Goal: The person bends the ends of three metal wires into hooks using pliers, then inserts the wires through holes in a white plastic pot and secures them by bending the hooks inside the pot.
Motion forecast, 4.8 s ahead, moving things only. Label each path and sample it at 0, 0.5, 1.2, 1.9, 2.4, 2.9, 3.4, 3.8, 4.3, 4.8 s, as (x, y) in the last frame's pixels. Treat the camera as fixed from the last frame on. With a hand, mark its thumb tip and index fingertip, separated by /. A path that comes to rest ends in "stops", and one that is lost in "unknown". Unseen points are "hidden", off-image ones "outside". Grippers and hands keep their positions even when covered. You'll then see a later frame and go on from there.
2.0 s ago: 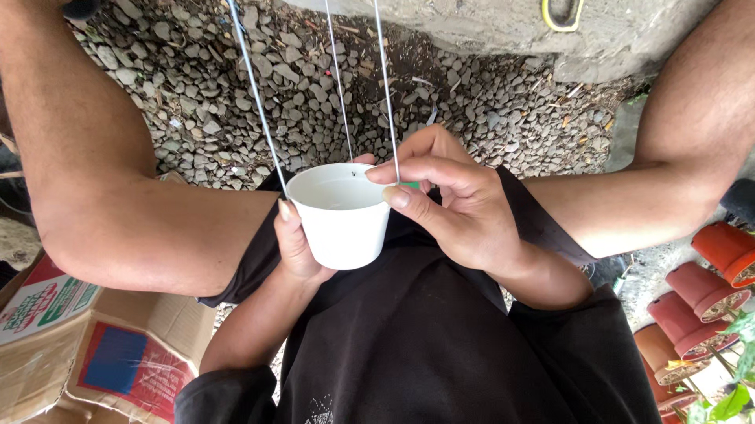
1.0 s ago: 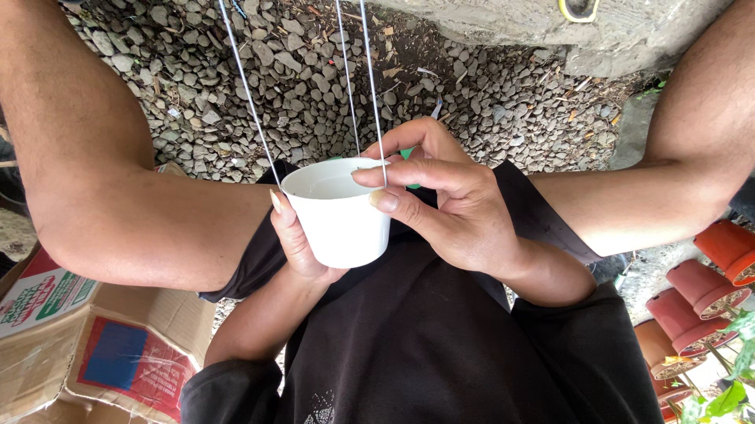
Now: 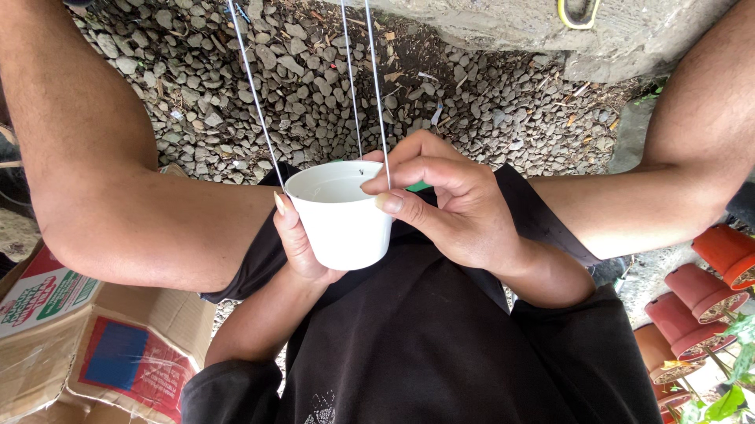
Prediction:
white plastic pot with hanging wires: (341, 213) (355, 216) (361, 202) (378, 186) (393, 60) (366, 4) (326, 28) (339, 47) (342, 37) (333, 66)
left hand: (272, 195)/(366, 160) (289, 198)/(354, 157) (301, 189)/(383, 150) (335, 210)/(378, 130) (345, 198)/outside (398, 151)/outside (231, 175)/outside (234, 166)/outside (262, 141)/outside (232, 122)/outside
right hand: (384, 203)/(371, 191) (399, 197)/(391, 197) (404, 183)/(395, 168) (426, 193)/(419, 167) (376, 159)/outside (341, 111)/outside (313, 121)/outside (323, 144)/(445, 17) (315, 144)/(449, 4) (407, 21)/outside

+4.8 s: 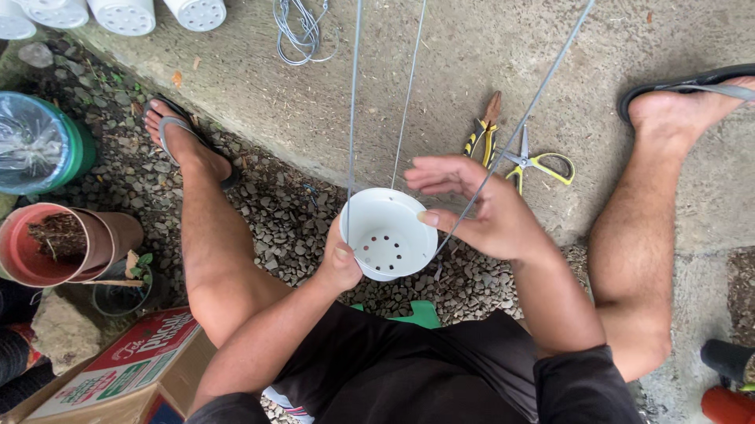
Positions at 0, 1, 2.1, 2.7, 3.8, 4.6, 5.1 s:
white plastic pot with hanging wires: (388, 233) (372, 238) (362, 236) (368, 235) (377, 238) (409, 248) (416, 252)
rusty pliers with yellow-black handles: (486, 130) (489, 135) (486, 164) (477, 152) (500, 155) (482, 189) (480, 201)
left hand: (342, 252)/(382, 203) (308, 237)/(369, 205) (297, 238)/(356, 202) (307, 234)/(366, 202) (318, 240)/(371, 208) (367, 255)/(406, 217) (388, 264)/(415, 223)
right hand: (428, 215)/(421, 163) (484, 132)/(484, 138) (474, 161)/(471, 145) (443, 168)/(478, 162) (480, 143)/(476, 153) (509, 193)/(500, 180) (498, 208)/(498, 182)

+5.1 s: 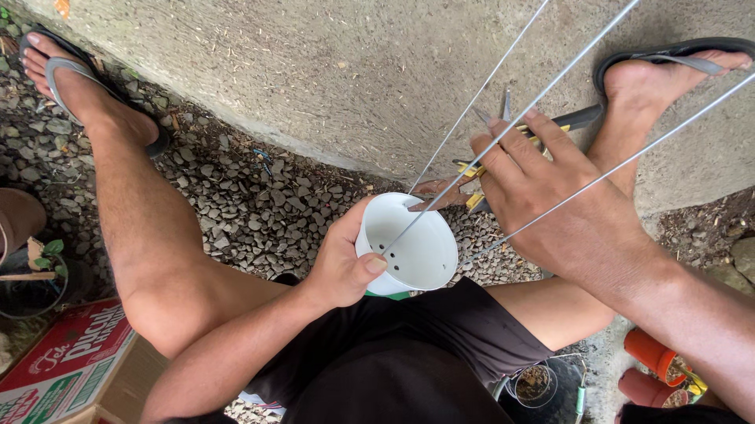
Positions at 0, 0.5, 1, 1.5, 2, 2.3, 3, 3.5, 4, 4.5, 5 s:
white plastic pot with hanging wires: (406, 243) (404, 243) (403, 243) (399, 242) (402, 247) (403, 248) (400, 251) (400, 255) stops
rusty pliers with yellow-black handles: (474, 184) (470, 186) (479, 189) (472, 190) (475, 192) (470, 199) (469, 202) (469, 206) (466, 208) stops
left hand: (381, 262)/(399, 206) (380, 266)/(399, 203) (384, 254)/(394, 201) (376, 248)/(388, 200) (377, 253)/(391, 204) (384, 256)/(392, 208) (386, 253)/(394, 211) (386, 261)/(394, 220) stops
right hand: (498, 195)/(498, 165) (500, 201)/(493, 161) (498, 200)/(490, 182) (497, 199)/(500, 177) (498, 201)/(491, 182) (491, 215)/(487, 188) (498, 223)/(494, 182) (494, 223)/(495, 190) (487, 226)/(489, 195) stops

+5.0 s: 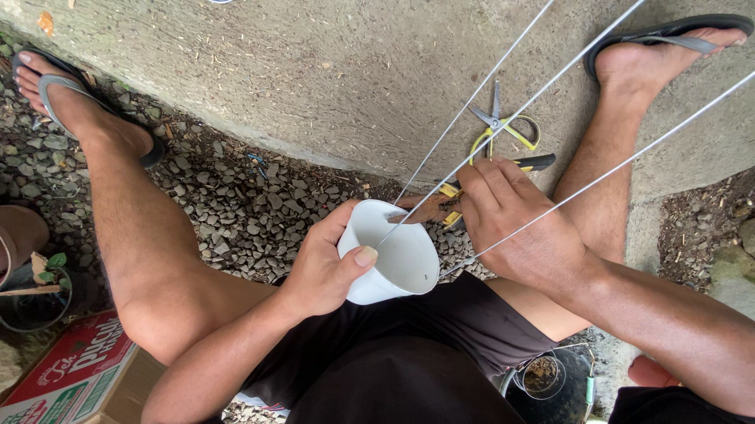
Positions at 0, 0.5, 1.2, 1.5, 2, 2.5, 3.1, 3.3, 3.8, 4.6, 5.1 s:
rusty pliers with yellow-black handles: (454, 204) (455, 203) (461, 192) (442, 138) (446, 142) (458, 193) (453, 198) (451, 199) stops
left hand: (373, 253)/(384, 218) (376, 253)/(382, 216) (361, 260)/(375, 203) (359, 264)/(378, 208) (351, 262)/(373, 208) (367, 269)/(382, 213) (377, 266)/(383, 222) (384, 267)/(384, 224) (386, 264)/(384, 227) (385, 258)/(385, 222) (382, 259)/(383, 224)
right hand: (476, 219)/(477, 182) (477, 215)/(479, 193) (445, 212)/(444, 203) (419, 175)/(409, 161) (435, 162)/(413, 162) (481, 226)/(455, 190) (478, 213)/(471, 190) (471, 208)/(473, 195) (474, 213)/(471, 192) (475, 209)/(471, 188) (474, 211)/(467, 186)

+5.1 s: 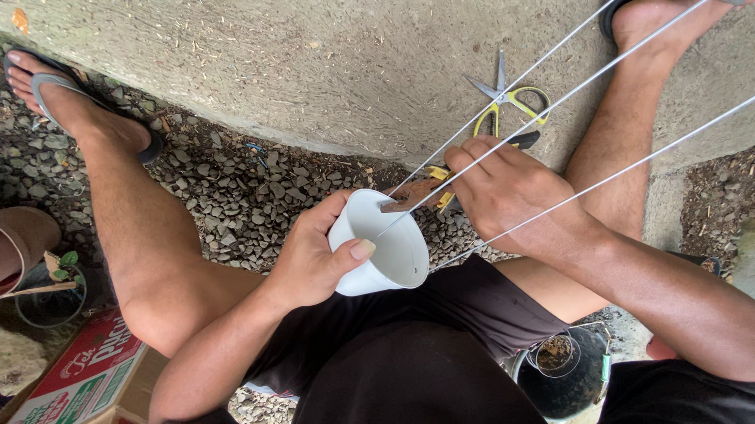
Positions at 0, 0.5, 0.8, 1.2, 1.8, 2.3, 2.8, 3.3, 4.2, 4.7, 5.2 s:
rusty pliers with yellow-black handles: (444, 186) (462, 177) (450, 178) (460, 179) (446, 184) (444, 190) (444, 193) (445, 188) (444, 193) (444, 192) (452, 191)
left hand: (372, 248)/(375, 209) (359, 244)/(363, 196) (350, 249)/(365, 202) (354, 261)/(368, 209) (363, 257)/(371, 214) (369, 256)/(372, 215) (369, 257)/(373, 217) (370, 252)/(373, 215) (368, 245)/(372, 218) (366, 248)/(372, 213) (347, 241)/(373, 207)
right hand: (470, 192)/(462, 165) (486, 183)/(478, 171) (483, 187)/(467, 171) (507, 193)/(490, 174) (478, 184)/(471, 165) (473, 194)/(463, 170) (474, 196)/(466, 170) (478, 192)/(470, 166) (468, 196)/(470, 175) (474, 204)/(472, 186) (479, 212)/(467, 185)

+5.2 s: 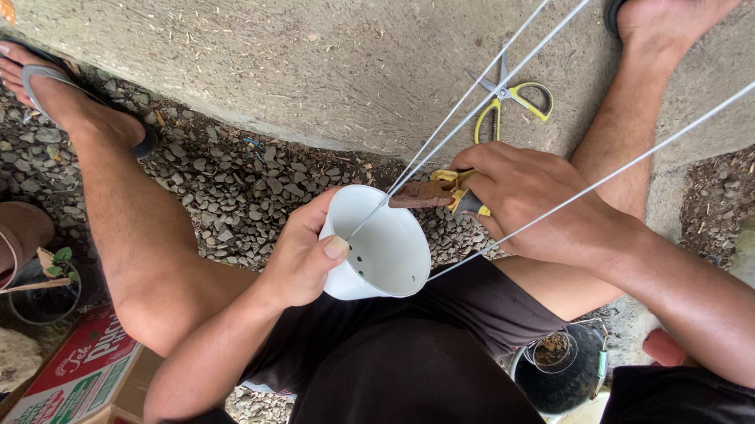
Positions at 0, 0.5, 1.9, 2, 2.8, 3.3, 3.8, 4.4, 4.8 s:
left hand: (346, 244)/(372, 207) (362, 252)/(374, 217) (358, 245)/(371, 212) (358, 246)/(372, 213) (357, 252)/(371, 212) (356, 248)/(372, 208) (347, 265)/(370, 207) stops
right hand: (481, 212)/(469, 185) (483, 193)/(482, 183) (478, 198)/(487, 194) (481, 201)/(490, 196) (476, 201)/(483, 192) (478, 194)/(476, 185) (498, 204)/(476, 178) (487, 184)/(484, 161) (483, 179)/(485, 163)

